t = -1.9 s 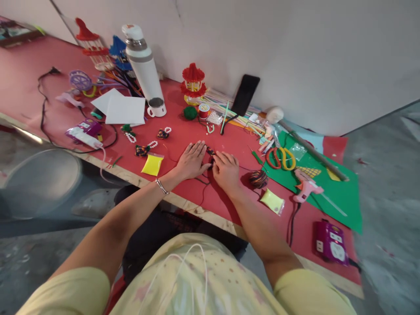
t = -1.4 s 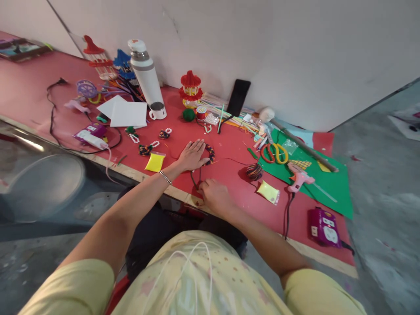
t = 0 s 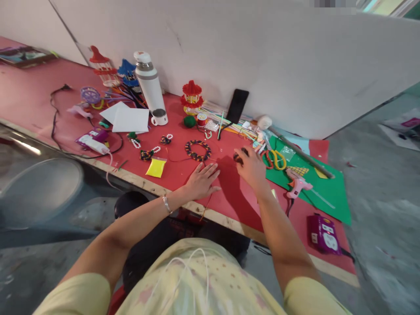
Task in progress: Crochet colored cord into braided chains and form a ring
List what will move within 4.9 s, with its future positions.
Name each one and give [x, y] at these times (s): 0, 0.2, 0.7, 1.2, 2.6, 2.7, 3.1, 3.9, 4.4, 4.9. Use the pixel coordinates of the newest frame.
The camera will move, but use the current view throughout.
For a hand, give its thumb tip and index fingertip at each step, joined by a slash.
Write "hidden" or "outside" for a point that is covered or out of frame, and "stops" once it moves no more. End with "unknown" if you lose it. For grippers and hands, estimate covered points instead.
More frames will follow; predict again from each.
braided multicolor cord ring: [198, 151] [198, 151] [198, 151] [197, 152] [198, 153] [198, 152] [198, 152] [189, 145] stops
multicolor yarn ball: [241, 157] [233, 149] [226, 145] stops
left hand: [220, 189]/[220, 172] [224, 175]/[222, 164] [196, 193]/[199, 186] [197, 166]/[195, 154] [194, 164]/[193, 164] [194, 165]/[194, 163] [194, 168]/[196, 166] [238, 168]/[238, 166] [229, 157]/[229, 160] [220, 157]/[219, 144]
right hand: [241, 163]/[236, 150] [233, 152]/[230, 138] [215, 182]/[211, 178] [206, 163]/[203, 157] [213, 157]/[210, 151] [213, 156]/[210, 152] [211, 158]/[208, 154] [256, 158]/[255, 156] [251, 160]/[253, 159] [229, 138]/[232, 127]

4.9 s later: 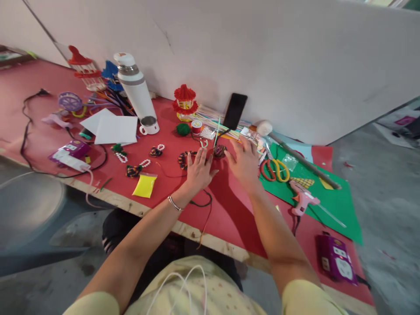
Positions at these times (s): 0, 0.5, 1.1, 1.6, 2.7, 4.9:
multicolor yarn ball: [220, 152] [223, 143] stops
green yarn ball: [183, 129] [183, 129] [179, 129] [200, 127] [207, 148] [243, 158]
left hand: [217, 170]/[215, 156] [209, 162]/[202, 148] [188, 149]/[191, 151] [185, 135]/[201, 138] [207, 146]/[208, 151] [185, 176]/[181, 181]
right hand: [226, 151]/[229, 138] [220, 150]/[221, 137] [179, 135]/[174, 120] [198, 130]/[196, 113] [239, 113]/[241, 112] [241, 140]/[244, 132]

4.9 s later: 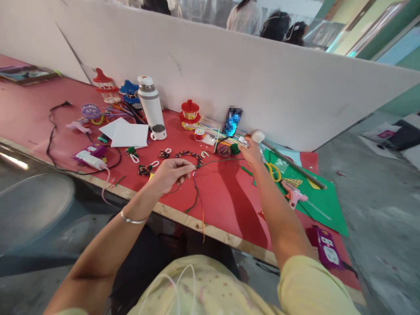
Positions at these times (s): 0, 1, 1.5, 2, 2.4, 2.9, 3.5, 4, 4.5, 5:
green yarn ball: [235, 150] [235, 150] [235, 150] [235, 150] [239, 157] [247, 157] [251, 145] [242, 139] [210, 141] [181, 143]
left hand: [196, 166]/[191, 172] [207, 187]/[203, 191] [152, 152]/[153, 160] unknown
right hand: [238, 144]/[241, 138] [223, 204]/[220, 205] [221, 221]/[216, 217] [226, 211]/[221, 206] [234, 157]/[235, 147] [249, 161]/[244, 146] [251, 146]/[252, 141] [238, 137]/[236, 136] [194, 126]/[192, 124] [241, 152]/[241, 151]

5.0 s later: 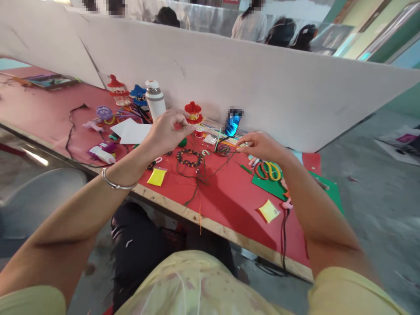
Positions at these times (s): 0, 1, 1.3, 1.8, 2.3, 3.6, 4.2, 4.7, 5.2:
green crochet hook: [246, 169] [246, 169] [246, 168] [239, 147] [227, 156] [226, 157] [225, 159] [228, 158] [225, 155]
left hand: [198, 127]/[188, 131] [207, 175]/[200, 178] [214, 162]/[209, 168] [211, 147]/[206, 157] [198, 146]/[196, 153] [216, 164]/[213, 168] [203, 157]/[204, 158] [207, 159]/[208, 160] [208, 157]/[208, 160]
right hand: [235, 146]/[236, 146] [254, 196]/[251, 190] [240, 164]/[241, 161] [225, 150]/[224, 149] [215, 160]/[217, 159] [216, 161]/[214, 156] [225, 156]/[216, 153] [217, 153]/[212, 156] [218, 160]/[210, 159]

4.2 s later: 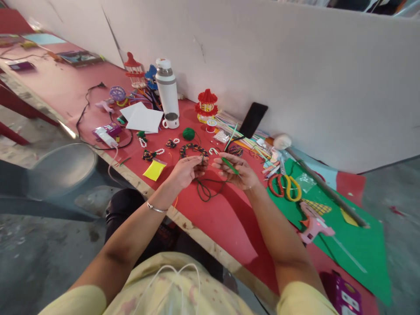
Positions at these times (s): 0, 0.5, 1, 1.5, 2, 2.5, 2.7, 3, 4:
green crochet hook: [230, 166] [235, 165] [232, 162] [218, 173] [228, 170] [237, 162] [234, 162] [239, 159] [231, 163]
left hand: [205, 158]/[206, 159] [210, 161]/[211, 162] [211, 159]/[211, 163] [209, 167]/[206, 176] [212, 163]/[212, 165] [213, 167]/[213, 165] [211, 164]/[213, 165] [210, 168]/[212, 165] [217, 169]/[214, 169]
right hand: [230, 163]/[221, 157] [221, 157]/[217, 159] [220, 167]/[213, 163] [217, 172]/[207, 165] [216, 165]/[211, 164] [223, 159]/[221, 163] [223, 160]/[220, 163] [227, 158]/[225, 161] [220, 165]/[218, 167]

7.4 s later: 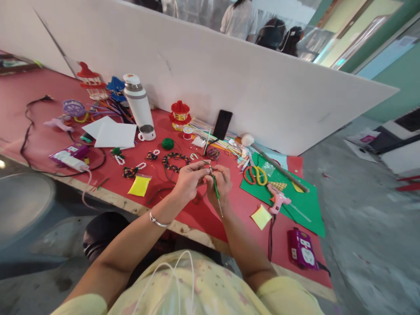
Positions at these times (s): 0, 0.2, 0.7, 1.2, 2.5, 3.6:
green crochet hook: [217, 190] [224, 189] [236, 193] [234, 193] [232, 198] [240, 185]
left hand: [212, 170]/[210, 162] [210, 175]/[212, 166] [208, 183]/[212, 175] [219, 181]/[220, 169] [223, 182]/[226, 171] [220, 182]/[219, 173]
right hand: [208, 177]/[208, 176] [213, 185]/[211, 181] [217, 189]/[215, 187] [221, 179]/[218, 187] [218, 185]/[218, 187] [233, 178]/[227, 178]

